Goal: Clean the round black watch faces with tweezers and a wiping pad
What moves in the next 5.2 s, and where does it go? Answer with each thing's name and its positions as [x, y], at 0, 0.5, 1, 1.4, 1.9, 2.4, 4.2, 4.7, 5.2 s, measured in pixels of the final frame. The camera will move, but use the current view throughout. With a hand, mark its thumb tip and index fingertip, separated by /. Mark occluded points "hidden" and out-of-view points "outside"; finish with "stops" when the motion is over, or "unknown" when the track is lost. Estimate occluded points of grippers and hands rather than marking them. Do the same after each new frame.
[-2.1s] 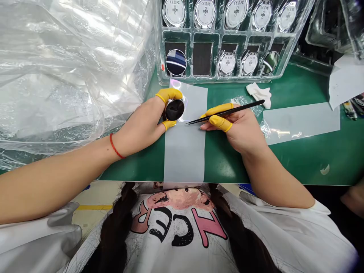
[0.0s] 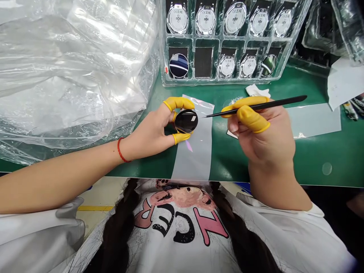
round black watch face: [186, 121] [186, 122] [186, 122] [187, 124] [187, 124] [179, 114] [175, 113] stops
round black watch face: [226, 66] [226, 66] [226, 66] [226, 66] [226, 66] [229, 64] [209, 134] [185, 164] [181, 156]
black tweezers: [256, 107] [256, 107] [255, 107] [253, 107] [313, 99] hidden hidden [273, 160] [258, 151]
left hand: [189, 135]/[192, 109] [189, 135]/[192, 111] [188, 137]/[192, 112] [188, 137]/[192, 113] [192, 142]/[193, 116] [193, 153]/[186, 111] [213, 152]/[211, 127] [184, 167]/[190, 155] [186, 165]/[187, 146]
right hand: [239, 109]/[235, 111] [238, 105]/[228, 112] [236, 108]/[233, 111] [239, 107]/[228, 112] [294, 93]/[276, 93] [230, 71]/[226, 59] unknown

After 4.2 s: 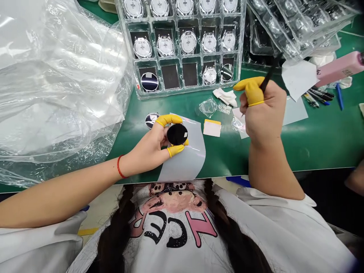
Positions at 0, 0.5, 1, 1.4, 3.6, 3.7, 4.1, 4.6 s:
round black watch face: [177, 134] [166, 165] [161, 158] [154, 161] hidden hidden hidden hidden
black tweezers: hidden [230, 145] [222, 140] [213, 141] [234, 133] stops
white wiping cloth: [225, 97] [225, 97] [225, 97] [225, 97] hidden [180, 156] [180, 161] [187, 141]
left hand: [184, 149]/[180, 128] [167, 168]/[170, 155] [167, 166]/[164, 147] [162, 166]/[160, 154] [186, 185]/[194, 182] stops

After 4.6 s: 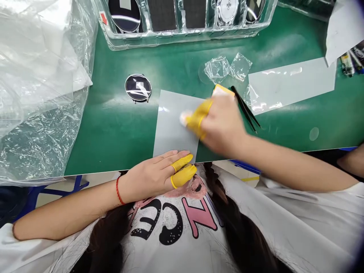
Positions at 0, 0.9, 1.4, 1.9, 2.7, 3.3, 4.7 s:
white wiping cloth: [185, 118] [160, 123] [155, 132] [154, 127] [153, 120] [178, 104] [241, 40]
left hand: [180, 172]/[192, 167] [189, 181]/[191, 168] [187, 179]/[190, 166] [188, 179]/[191, 167] [182, 173]/[192, 167] [184, 173]/[193, 165] [176, 169]/[190, 163]
right hand: [186, 120]/[184, 123] [169, 119]/[165, 122] [167, 115]/[164, 120] unknown

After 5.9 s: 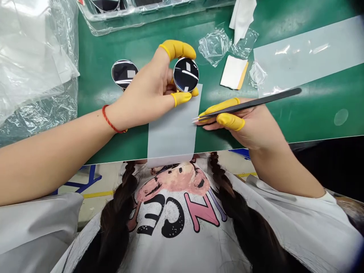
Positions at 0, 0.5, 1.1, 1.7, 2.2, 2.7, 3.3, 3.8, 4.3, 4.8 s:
round black watch face: [186, 74] [184, 69] [179, 66] [176, 67] [176, 66] [176, 66] [180, 76] [183, 82] [183, 82] [184, 86]
black tweezers: [249, 105] [241, 123] [238, 89] [249, 66] [247, 66] [262, 43] hidden outside outside [282, 4]
left hand: [193, 95]/[196, 62] [189, 93]/[192, 57] [185, 94]/[185, 53] [188, 91]/[182, 51] [191, 90]/[184, 50] [184, 92]/[181, 50] [189, 96]/[187, 54] [188, 101]/[192, 61] [188, 104]/[191, 62] [189, 105]/[191, 66]
right hand: [215, 116]/[210, 111] [233, 134]/[225, 115] [204, 106]/[207, 95] [208, 83]/[212, 86] [205, 82]/[211, 86] unknown

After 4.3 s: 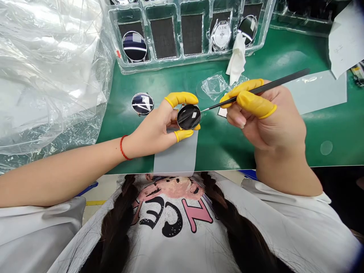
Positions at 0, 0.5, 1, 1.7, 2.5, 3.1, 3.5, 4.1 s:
round black watch face: [189, 117] [189, 118] [190, 122] [170, 103] stops
round black watch face: [221, 35] [221, 35] [221, 35] [221, 35] [221, 35] [221, 35] [225, 35] [198, 135]
black tweezers: [255, 91] [253, 89] [275, 82] [180, 151] outside [258, 23] hidden hidden
translucent film sheet: [176, 148] [176, 148] [176, 148] [170, 148] hidden [216, 123] [223, 123] [218, 131]
left hand: [191, 133]/[196, 106] [192, 134]/[195, 107] [190, 137]/[198, 110] [159, 155]/[166, 148] unknown
right hand: [236, 92]/[233, 106] [237, 89]/[240, 117] [252, 83]/[240, 93] [182, 162]/[174, 144] [292, 248]/[289, 230] [241, 39]/[234, 40] [207, 51]/[219, 39] [210, 132]/[205, 132]

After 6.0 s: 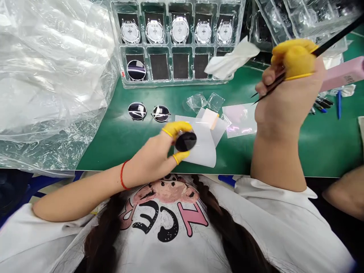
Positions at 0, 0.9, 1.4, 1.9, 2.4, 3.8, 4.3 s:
round black watch face: [186, 141] [195, 132] [185, 113] [185, 114] [183, 111] stops
black tweezers: [307, 58] [230, 111] [228, 113] [227, 113] [243, 111] [227, 114] [262, 118]
white wiping cloth: [230, 61] [213, 76] stops
left hand: [189, 151]/[194, 135] [198, 142]/[202, 124] [193, 126]/[189, 106] [194, 127]/[189, 108] [191, 123]/[186, 104] stops
right hand: [221, 88]/[211, 83] [209, 118]/[207, 120] [208, 119]/[207, 122] [208, 119]/[206, 123] [220, 117]/[217, 121] [203, 122]/[205, 124] [235, 122]/[238, 119]

